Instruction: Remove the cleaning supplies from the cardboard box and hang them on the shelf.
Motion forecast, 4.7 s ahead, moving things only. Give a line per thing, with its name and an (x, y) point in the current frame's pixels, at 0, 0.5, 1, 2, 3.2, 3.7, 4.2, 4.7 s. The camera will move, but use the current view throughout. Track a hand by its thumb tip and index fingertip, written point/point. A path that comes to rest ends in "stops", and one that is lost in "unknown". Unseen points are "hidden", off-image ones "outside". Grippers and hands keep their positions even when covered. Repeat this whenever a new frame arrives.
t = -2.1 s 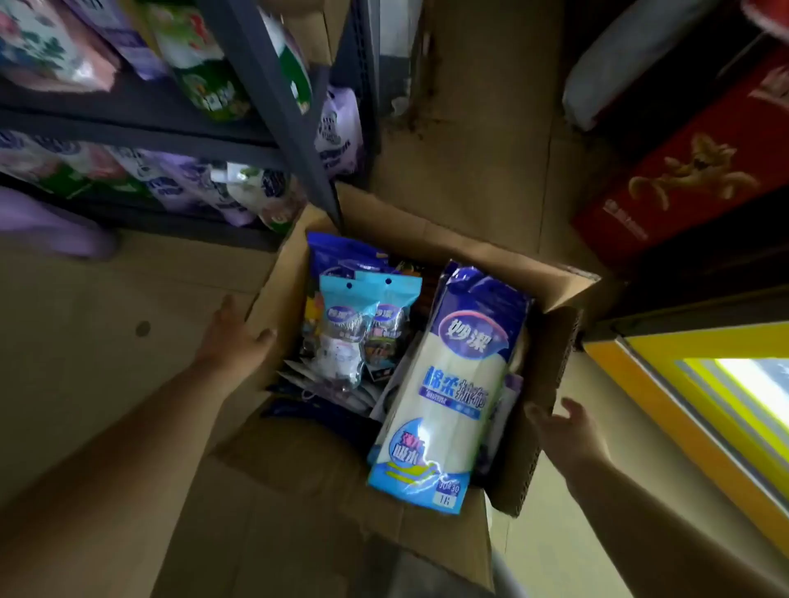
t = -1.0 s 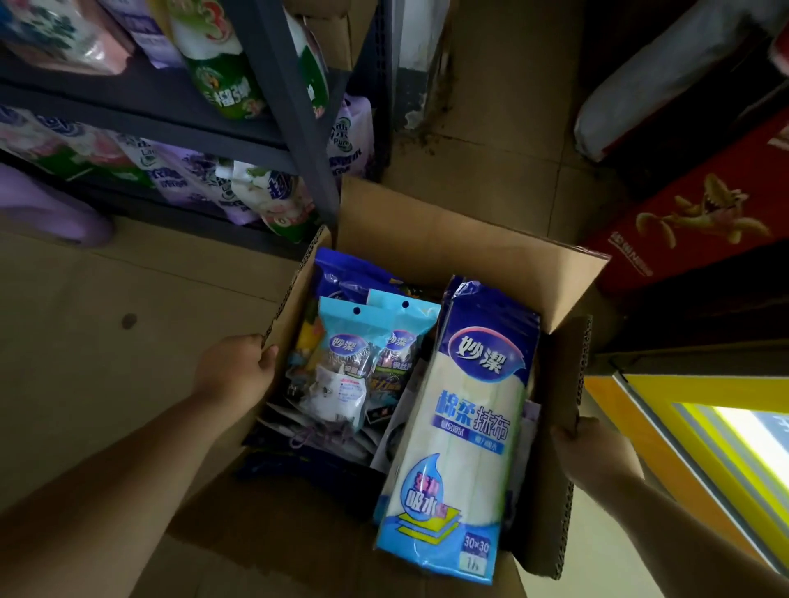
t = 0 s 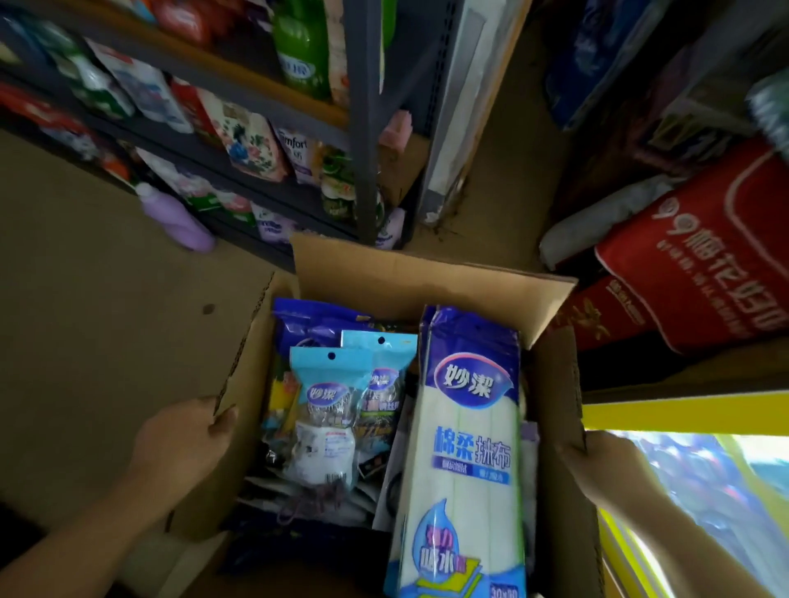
open cardboard box: (392, 444) (326, 468) (172, 440) outside outside outside outside outside
left hand: (235, 396)/(221, 422) (132, 458)/(116, 502) outside outside outside outside outside outside
right hand: (562, 438)/(582, 470) (494, 395)/(516, 416) (329, 318)/(347, 329) outside/(1, 127) outside outside outside outside

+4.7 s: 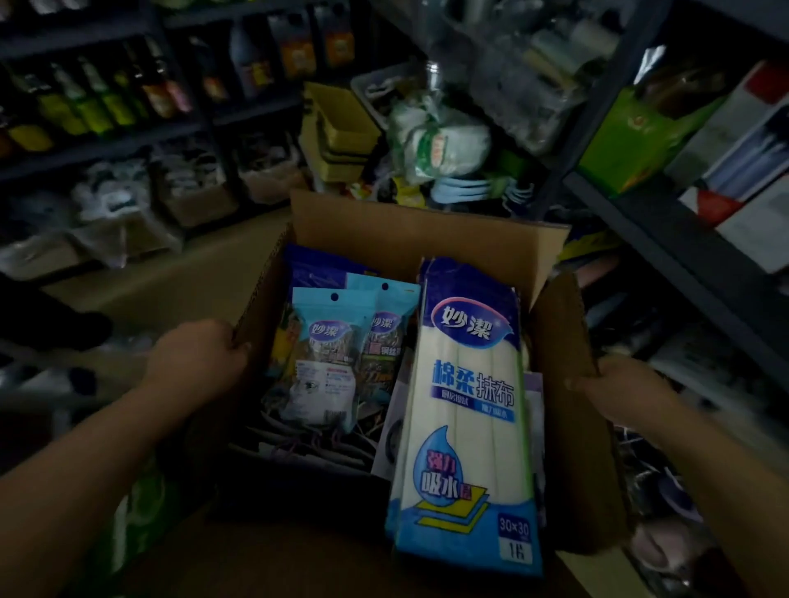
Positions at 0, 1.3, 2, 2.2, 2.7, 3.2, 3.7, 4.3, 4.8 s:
open cardboard box: (404, 401) (458, 217) (444, 226) (443, 232) (437, 195) stops
blue and white cleaning cloth pack: (469, 409) (469, 409) (469, 409) (469, 409) (469, 256) (462, 262) (451, 200) (425, 149) (406, 100)
blue and white cleaning cloth pack: hidden hidden hidden hidden hidden hidden (473, 265) (504, 242) (455, 141)
left hand: (248, 336)/(223, 357) (419, 150)/(405, 156) (411, 161)/(396, 167) (406, 166)/(400, 165) (447, 232)/(449, 231) (426, 258)/(441, 250) (426, 202)/(437, 188) (407, 141)/(413, 148) (395, 103)/(408, 103)
right hand: (562, 379)/(581, 402) (547, 288)/(533, 294) (535, 294)/(521, 305) (531, 297)/(520, 316) (465, 274)/(494, 298) (441, 280)/(452, 287) (448, 261)/(456, 266) (504, 257)/(515, 253) (462, 148)/(471, 157)

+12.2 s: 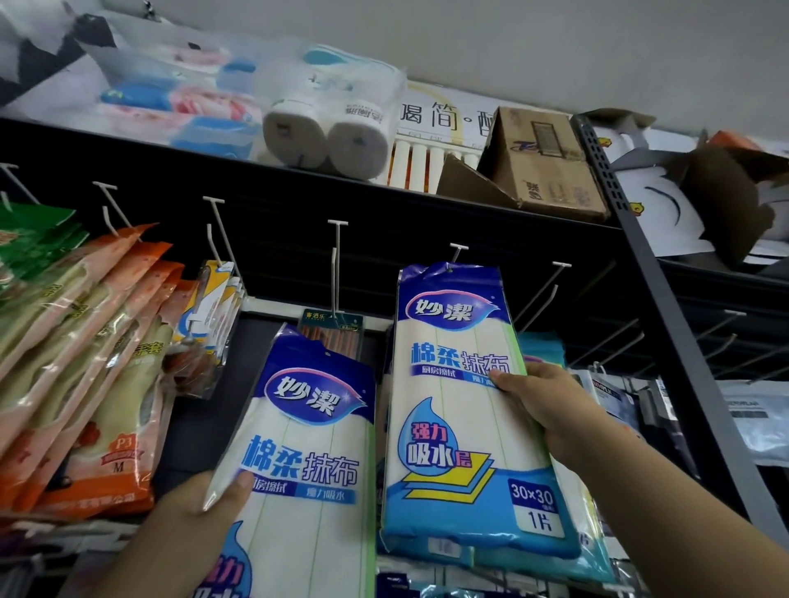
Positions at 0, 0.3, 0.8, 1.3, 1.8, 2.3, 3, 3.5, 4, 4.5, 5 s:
blue and white cleaning cloth pack: (300, 487) (301, 483) (297, 494) (296, 502) (347, 416) (467, 392) (449, 413) (438, 413) (430, 423) (429, 423) (440, 428)
blue and white cleaning cloth pack: (466, 401) (468, 395) (451, 417) (434, 424) (394, 440) (394, 440) (394, 440) (394, 440) hidden hidden hidden
left hand: (253, 471)/(257, 495) (253, 463)/(258, 489) (248, 468)/(256, 491) (248, 463)/(259, 482) (302, 399)/(314, 412) (297, 494)/(286, 521) (303, 503)/(289, 533) (303, 494)/(297, 525) (299, 498)/(292, 526) (299, 499)/(290, 533) (282, 526)/(286, 521)
right hand: (482, 366)/(493, 372) (485, 363)/(498, 372) (470, 401)/(480, 406) (448, 460)/(477, 435) (400, 409)/(380, 438) (501, 386)/(501, 385) (480, 410)/(483, 413) (456, 434)/(468, 437) (455, 441)/(472, 435) (455, 449)/(476, 446) (476, 440)/(488, 426)

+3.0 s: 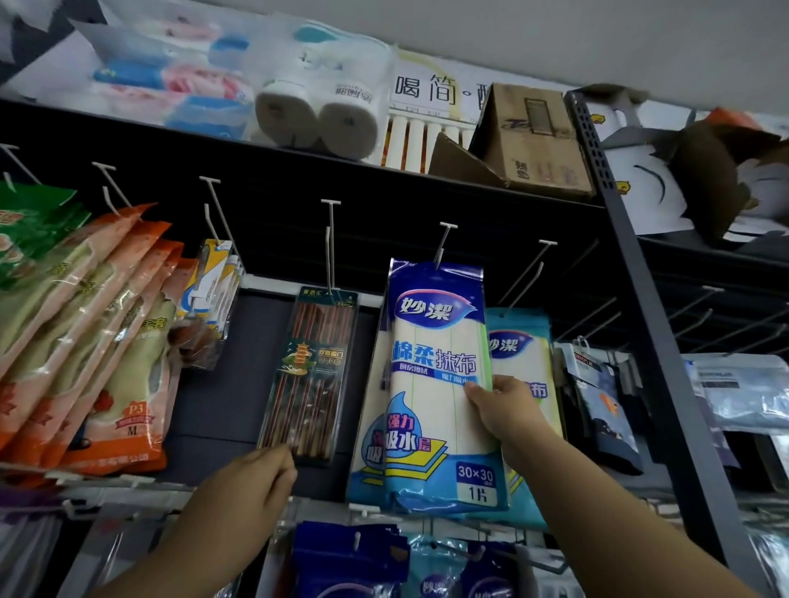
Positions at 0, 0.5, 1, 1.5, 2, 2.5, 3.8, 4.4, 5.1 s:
blue and white cleaning cloth pack: (438, 382) (428, 384) (421, 393) (420, 394) (427, 402) hidden hidden hidden hidden
left hand: (300, 457)/(287, 482) (299, 450)/(294, 475) (296, 453)/(290, 476) (296, 454)/(288, 482) (281, 476)/(284, 472) unknown
right hand: (464, 378)/(467, 381) (444, 401)/(456, 404) (443, 408)/(460, 403) (444, 415)/(464, 413) (457, 404)/(470, 392) unknown

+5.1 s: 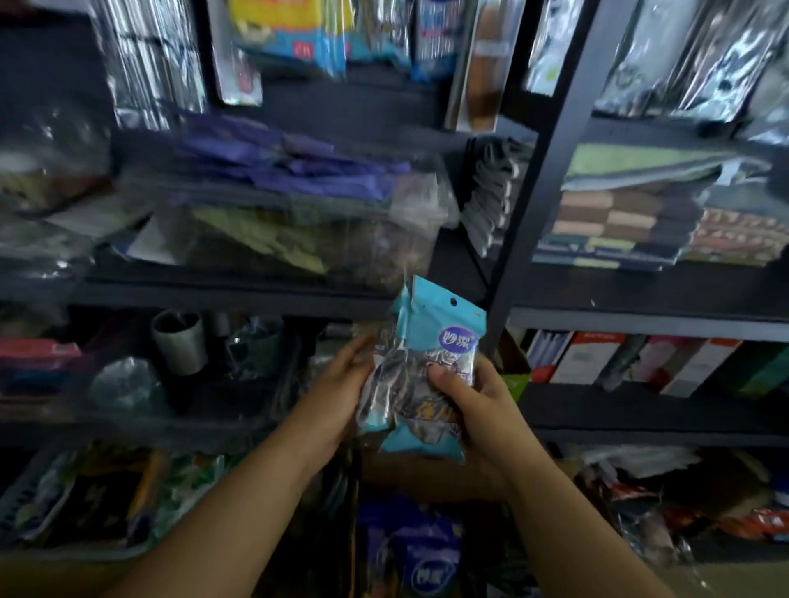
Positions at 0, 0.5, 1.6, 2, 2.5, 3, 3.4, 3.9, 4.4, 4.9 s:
light blue steel scourer pack: (385, 367) (279, 124) outside (258, 1) (248, 2) outside outside outside outside outside
light blue steel scourer pack: (436, 370) (371, 86) outside outside outside outside hidden hidden hidden hidden
left hand: (380, 348)/(393, 340) (289, 152)/(282, 111) (276, 8)/outside (269, 16)/outside (263, 29)/(261, 7) outside (293, 8)/outside (276, 17)/outside (248, 21)/outside (269, 68)/(272, 49)
right hand: (431, 372)/(436, 356) (381, 124)/(411, 109) outside outside outside (317, 12)/outside outside outside (385, 7)/(407, 18) (423, 35)/(433, 22)

